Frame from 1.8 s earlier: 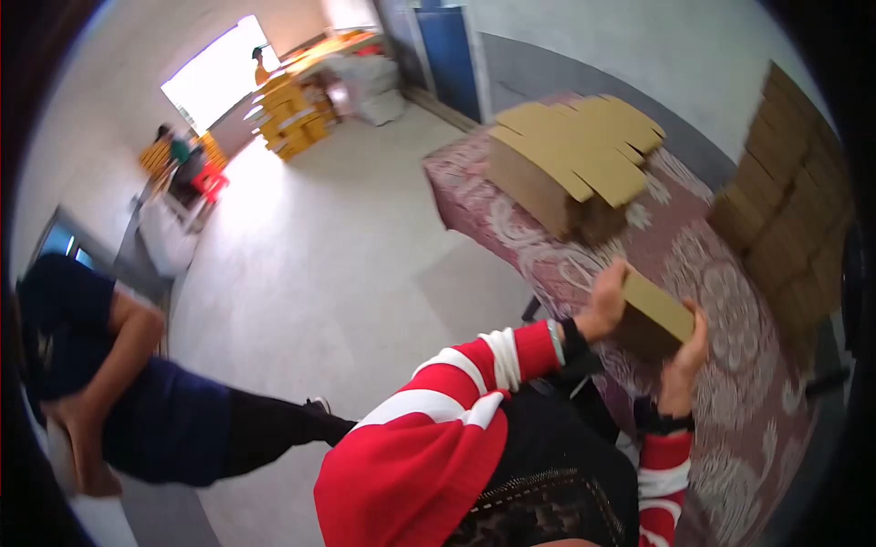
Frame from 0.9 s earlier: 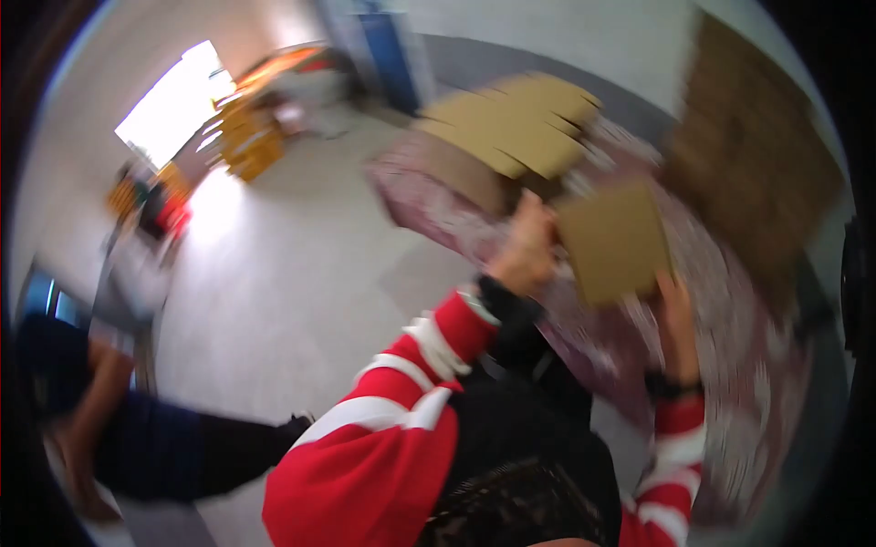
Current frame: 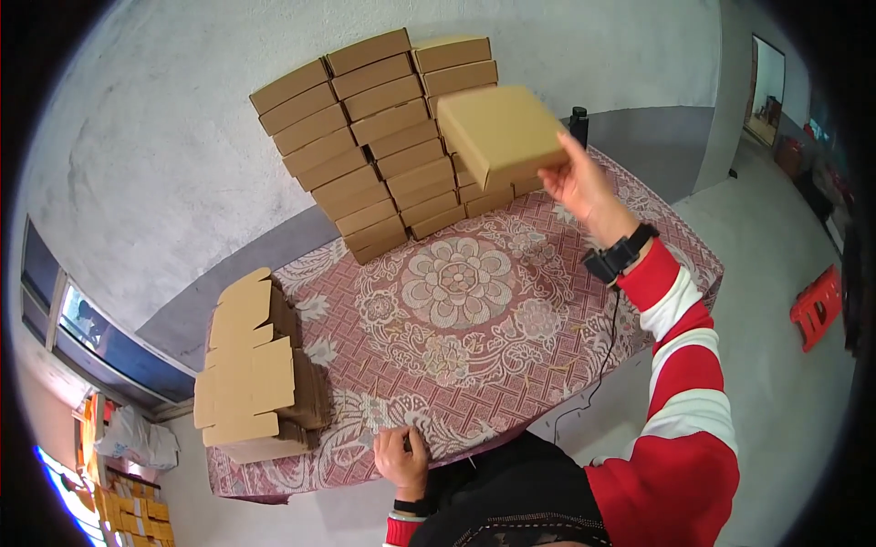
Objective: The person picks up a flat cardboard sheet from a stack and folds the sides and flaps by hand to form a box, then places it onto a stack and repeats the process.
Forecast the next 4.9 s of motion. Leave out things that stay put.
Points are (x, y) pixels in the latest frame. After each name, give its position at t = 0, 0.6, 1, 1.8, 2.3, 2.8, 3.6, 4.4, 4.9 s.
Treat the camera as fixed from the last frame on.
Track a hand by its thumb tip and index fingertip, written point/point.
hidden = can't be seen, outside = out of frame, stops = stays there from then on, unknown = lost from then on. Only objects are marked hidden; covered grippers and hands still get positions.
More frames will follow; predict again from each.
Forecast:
folded brown cardboard box: (502, 133) (460, 9) (445, 30) (441, 41) (437, 51) stops
left hand: (411, 430)/(410, 432) (417, 436)/(417, 438) (416, 438)/(416, 440) (416, 431)/(416, 433) (390, 444)/(392, 444) (375, 460)/(377, 456) (307, 459)/(311, 453) (247, 449)/(250, 443) (227, 416)/(236, 419)
right hand: (560, 132)/(548, 148) outside/(499, 8) (477, 4)/(485, 18) (515, 32)/(506, 47) (347, 361)/(354, 368) (286, 381)/(294, 387) (268, 427)/(257, 404) (275, 427)/(276, 423) (277, 416)/(278, 410)

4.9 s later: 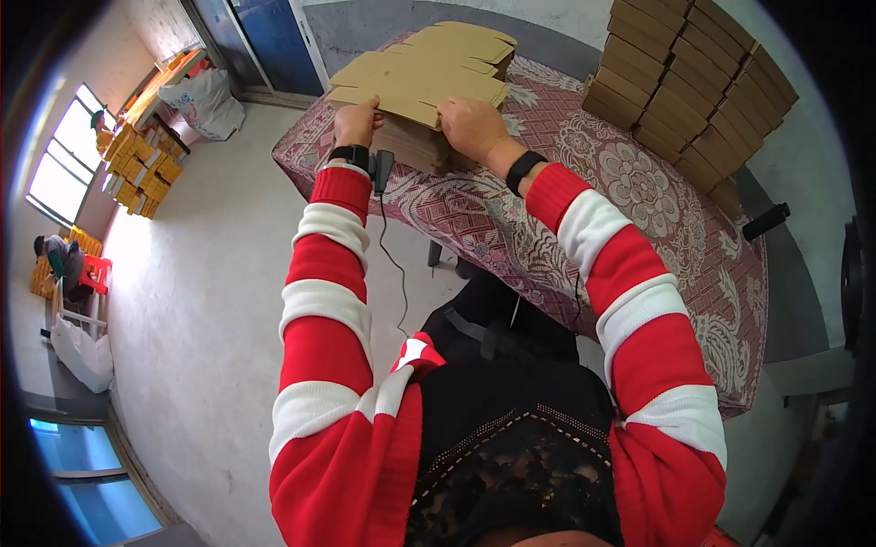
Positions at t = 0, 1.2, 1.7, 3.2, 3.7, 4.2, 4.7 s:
die-cut cardboard box sheet: (422, 74) (436, 72) (469, 62) (615, 153) (604, 153) (610, 156) (620, 169)
left hand: (373, 92)/(375, 102) (353, 95)/(350, 102) (390, 65)/(395, 64) (491, 97)/(492, 95) (515, 115)/(457, 85) (502, 89)/(506, 81) (531, 116)/(528, 96)
right hand: (441, 118)/(444, 116) (478, 122)/(483, 115) (538, 101)/(543, 100) (701, 236)/(702, 229) (700, 270)/(677, 258) (732, 233)/(706, 224) (663, 206)/(662, 194)

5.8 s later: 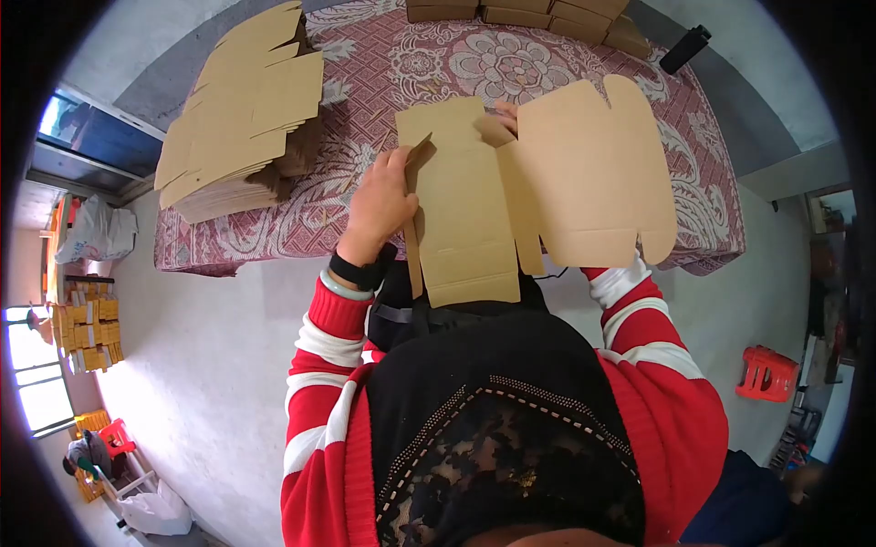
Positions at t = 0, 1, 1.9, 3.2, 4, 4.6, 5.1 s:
die-cut cardboard box sheet: (513, 185) (499, 186) (496, 203) (483, 202) (464, 128) (459, 135) (463, 145)
left hand: (412, 183)/(403, 149) (418, 151)/(413, 99) (445, 162)/(457, 146) (447, 156)/(439, 148) (387, 147)/(388, 139) (449, 249)/(448, 219) (474, 234)/(482, 204)
right hand: (532, 122)/(491, 117) (545, 135)/(505, 130) (543, 146)/(514, 134) (508, 144)/(490, 144) (608, 155)/(593, 148) (547, 161)/(582, 147) (529, 156)/(563, 130)

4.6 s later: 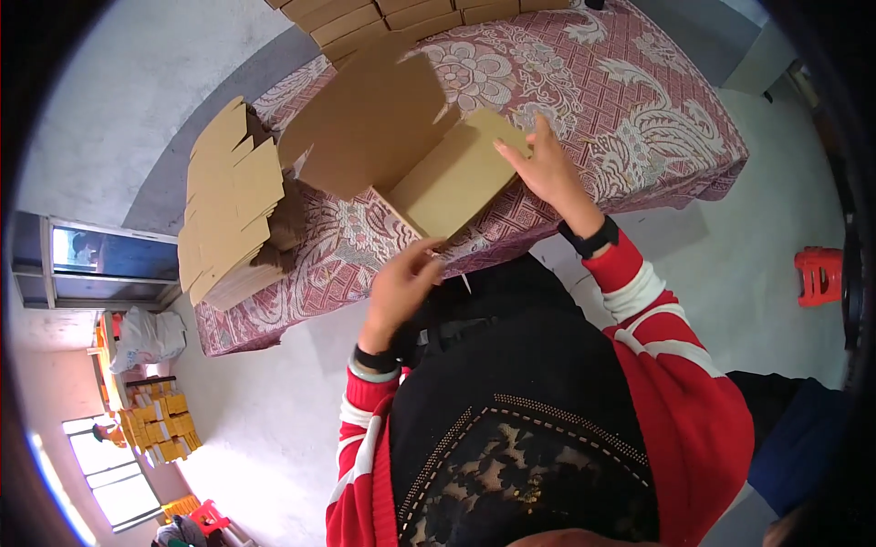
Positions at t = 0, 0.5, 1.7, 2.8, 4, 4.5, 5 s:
die-cut cardboard box sheet: (418, 157) (422, 165) (435, 235) (442, 240) (438, 247) (444, 245) (445, 244)
left hand: (440, 266)/(433, 238) (461, 243)/(456, 213) (401, 207)/(414, 191) (409, 210)/(412, 197) (390, 201)/(406, 198) (389, 187)/(409, 191) (395, 191)/(411, 191)
right hand: (506, 146)/(537, 118) (491, 149)/(513, 109) (481, 176)/(474, 169) (482, 174)/(479, 157) (486, 204)/(473, 193) (476, 206)/(472, 185) (452, 205)/(455, 188)

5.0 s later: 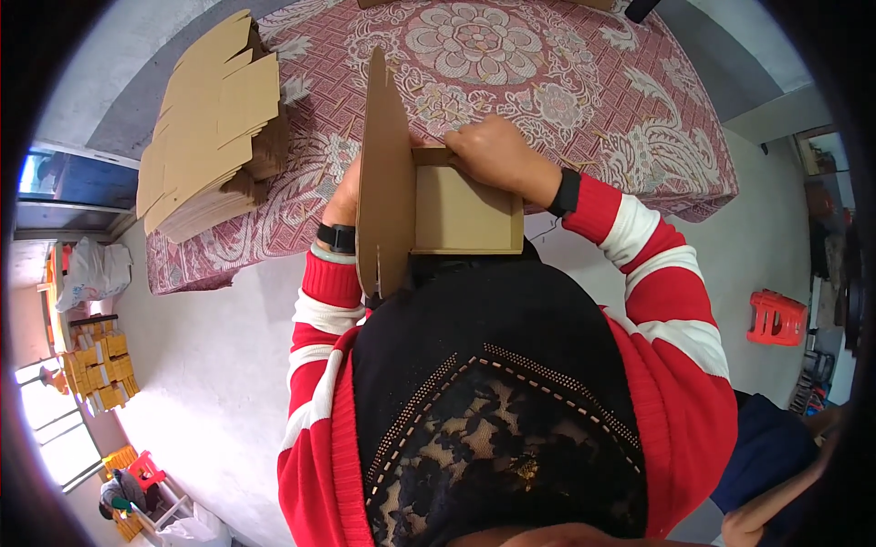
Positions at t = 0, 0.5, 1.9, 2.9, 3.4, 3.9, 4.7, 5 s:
die-cut cardboard box sheet: (438, 201) (448, 147) (432, 127) (448, 162) (450, 164) (459, 185) stops
left hand: (397, 135)/(413, 138) (359, 143)/(374, 131) (370, 138)/(348, 132) (408, 186)/(387, 153) (386, 185)/(384, 159) (404, 187)/(388, 147) (422, 196)/(383, 148) (426, 191)/(384, 137)
right hand: (452, 162)/(460, 145) (471, 129)/(477, 114) (481, 85)/(492, 72) (490, 144)/(489, 132) (508, 129)/(484, 131) (506, 151)/(489, 127) (489, 140)/(483, 115) (494, 113)/(483, 103)

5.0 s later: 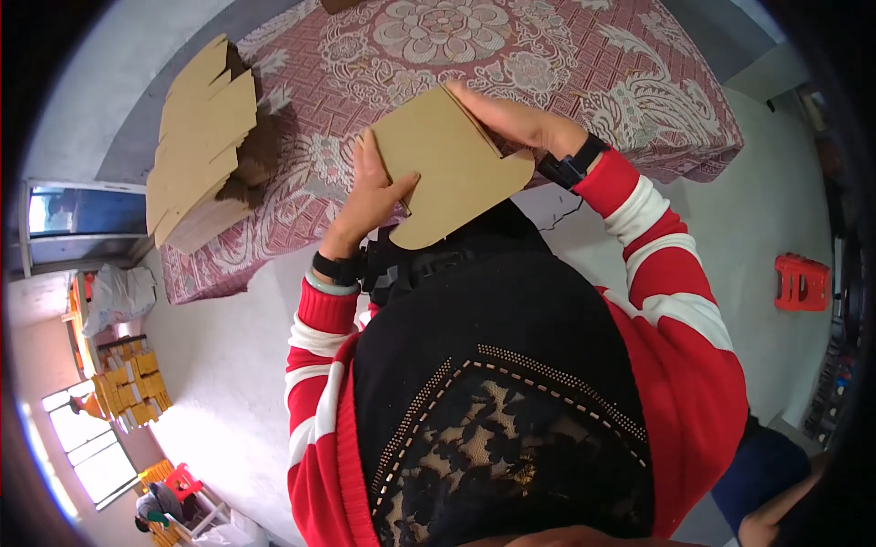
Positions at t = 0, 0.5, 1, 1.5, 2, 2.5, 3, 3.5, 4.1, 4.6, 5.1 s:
die-cut cardboard box sheet: (445, 164) (444, 167) (427, 95) (419, 124) (404, 133) (412, 145) (424, 152) (421, 157) stops
left hand: (410, 175)/(363, 130) (413, 139)/(406, 112) (398, 139)/(335, 86) (404, 187)/(372, 120) (311, 206)/(358, 136) (314, 191)/(371, 140) (333, 163)/(378, 145) (317, 170)/(373, 145) (333, 179)/(350, 131) (342, 171)/(334, 132) (334, 158)/(341, 136)
right hand: (460, 88)/(455, 82) (524, 178)/(517, 193) (467, 105)/(453, 94) (532, 92)/(524, 63) (535, 73)/(470, 59) (520, 82)/(455, 61) (501, 109)/(473, 65) (494, 124)/(466, 77) (494, 131)/(464, 82) stops

